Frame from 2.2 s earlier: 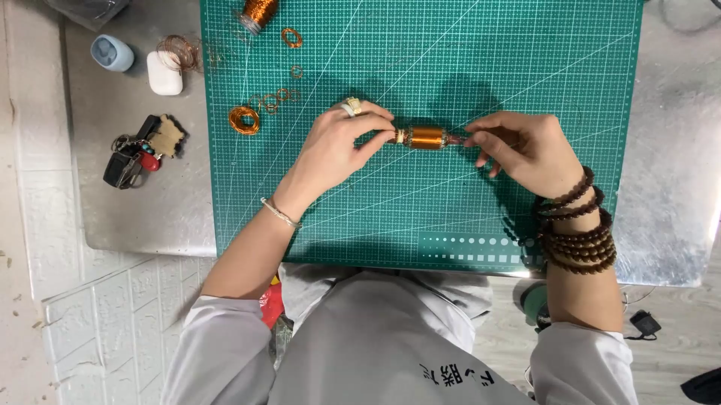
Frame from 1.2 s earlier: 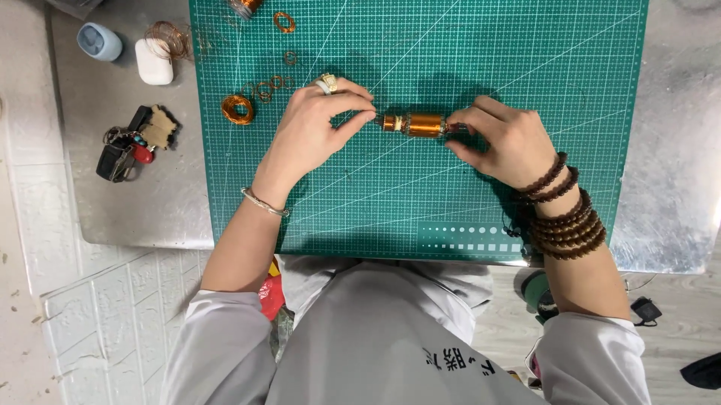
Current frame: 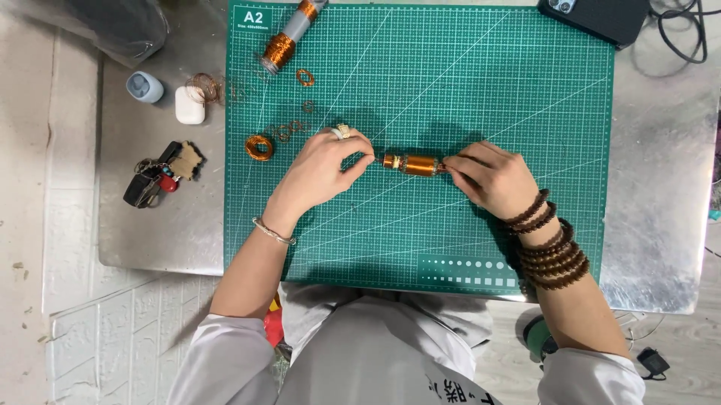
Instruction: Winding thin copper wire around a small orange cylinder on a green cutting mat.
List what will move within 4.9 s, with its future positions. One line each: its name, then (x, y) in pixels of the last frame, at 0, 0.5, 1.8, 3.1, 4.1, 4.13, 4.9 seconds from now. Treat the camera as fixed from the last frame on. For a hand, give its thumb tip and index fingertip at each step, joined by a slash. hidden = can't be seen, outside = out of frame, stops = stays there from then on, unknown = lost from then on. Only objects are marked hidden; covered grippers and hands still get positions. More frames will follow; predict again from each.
left hand: (369, 160)/(371, 163) (370, 154)/(372, 155) (361, 147)/(360, 151) (381, 168)/(373, 163) (374, 160)/(378, 158) (376, 163)/(378, 164) (403, 155)/(414, 143)
right hand: (452, 165)/(450, 166) (453, 167)/(449, 168) (447, 185)/(450, 182) (449, 174)/(444, 182) (456, 176)/(453, 181) (456, 174)/(454, 180) (455, 171)/(453, 173)

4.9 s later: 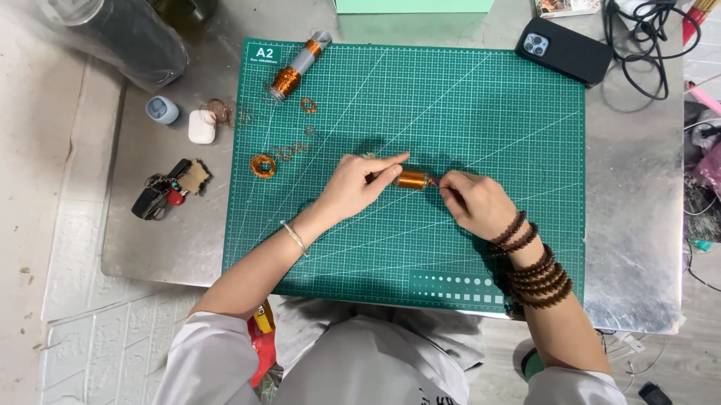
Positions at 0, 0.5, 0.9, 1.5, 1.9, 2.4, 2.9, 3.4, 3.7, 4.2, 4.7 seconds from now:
left hand: (397, 173)/(407, 164) (381, 169)/(392, 163) (378, 171)/(383, 175) (372, 179)/(383, 183) (374, 183)/(376, 186) (363, 179)/(363, 187) (352, 187)/(341, 202) (339, 172)/(330, 193) (364, 147)/(380, 170) (371, 191)/(375, 206) (365, 167)/(372, 166)
right hand: (446, 191)/(444, 193) (442, 189)/(437, 179) (418, 194)/(433, 187) (419, 194)/(435, 193) (420, 194)/(433, 193) (423, 194)/(435, 191) stops

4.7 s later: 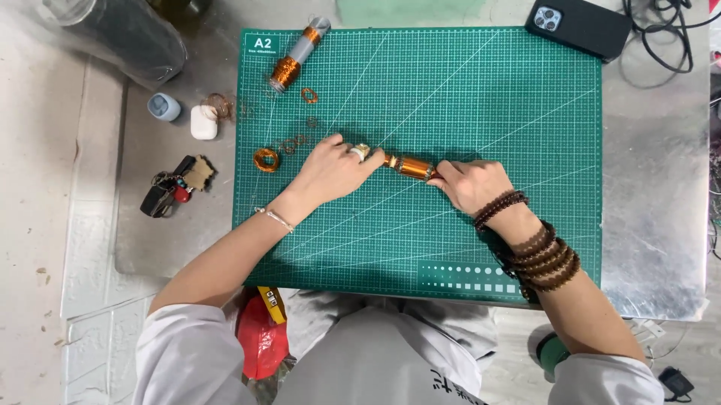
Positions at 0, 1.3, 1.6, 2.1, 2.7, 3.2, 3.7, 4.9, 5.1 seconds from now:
left hand: (369, 158)/(376, 156) (373, 152)/(374, 161) (359, 152)/(363, 166) (399, 179)/(402, 155) (357, 153)/(356, 157) (329, 138)/(329, 140) (400, 175)/(398, 155) (409, 181)/(416, 163) (408, 182)/(415, 163)
right hand: (430, 180)/(446, 179) (424, 180)/(445, 181) (428, 182)/(445, 183) (428, 185)/(444, 179) (430, 184)/(443, 182) (430, 185)/(445, 183) (426, 200)/(445, 166) (441, 177)/(441, 175) (436, 188)/(443, 190)

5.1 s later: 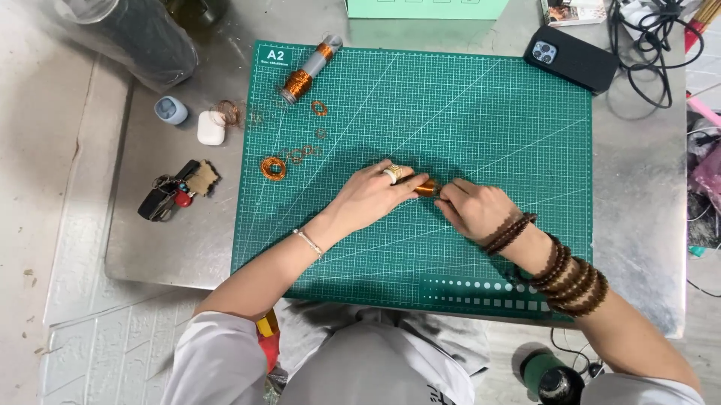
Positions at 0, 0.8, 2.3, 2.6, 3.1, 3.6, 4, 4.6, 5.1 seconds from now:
right hand: (442, 202)/(448, 204) (442, 190)/(443, 193) (439, 190)/(444, 196) (436, 196)/(441, 204) (429, 201)/(427, 198) (439, 188)/(440, 188) (438, 196)/(445, 198) (455, 189)/(460, 199) (472, 197)/(475, 184)

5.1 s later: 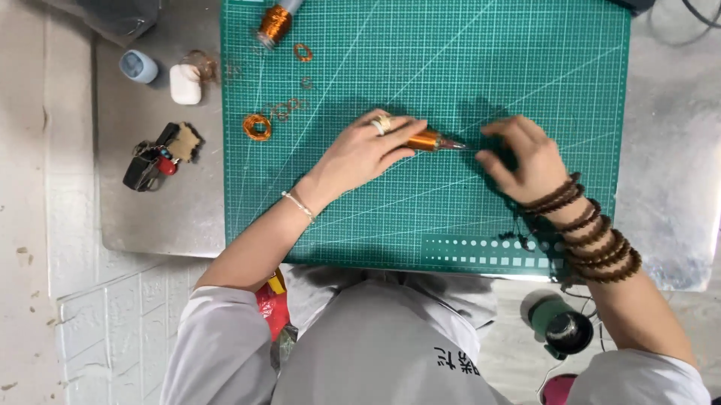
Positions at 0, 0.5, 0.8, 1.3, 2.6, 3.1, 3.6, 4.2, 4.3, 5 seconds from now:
orange copper-wound cylinder: (422, 139) (423, 138) (422, 136) (421, 133) (435, 387) (435, 382) (435, 278) (407, 160) (407, 160) (399, 155)
left hand: (411, 153)/(422, 127) (396, 138)/(398, 134) (386, 129)/(390, 123) (381, 120)/(383, 122) (383, 369)/(431, 378) (412, 381)/(434, 382) (430, 297)/(424, 248) (394, 181)/(399, 148) (394, 180)/(401, 149) (391, 168)/(393, 144)
right hand: (479, 149)/(483, 134) (452, 146)/(455, 139) (465, 146)/(457, 136) (467, 146)/(457, 134) unknown

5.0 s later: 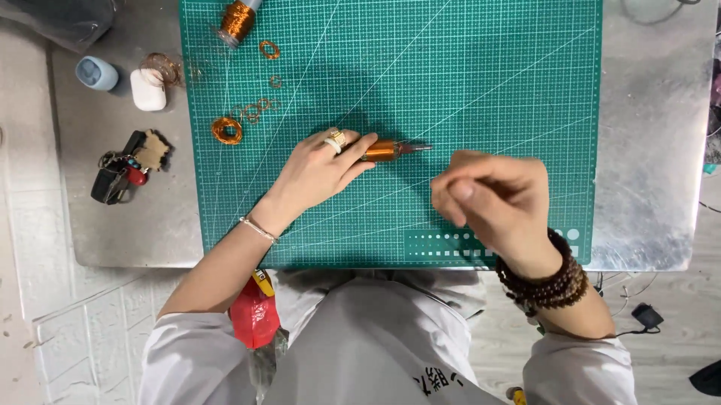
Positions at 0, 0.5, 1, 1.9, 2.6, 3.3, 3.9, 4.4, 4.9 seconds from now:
orange copper-wound cylinder: (380, 150) (378, 152) (372, 155) (367, 164) (367, 164) (367, 164) (367, 164) (379, 137) (378, 135)
left hand: (372, 164)/(373, 138) (368, 164)/(372, 136) (342, 160)/(343, 151) (342, 139)/(342, 139) (349, 158)/(344, 131) (349, 153)/(347, 158) (358, 147)/(360, 124) (383, 148)/(380, 130) (369, 146)/(371, 135)
right hand: (457, 183)/(437, 188) (440, 54)/(455, 76) (375, 171)/(372, 137) (392, 124)/(354, 104) (363, 139)/(353, 150) (356, 151)/(347, 151) (384, 121)/(377, 125) (415, 94)/(411, 101) (419, 123)/(419, 123)

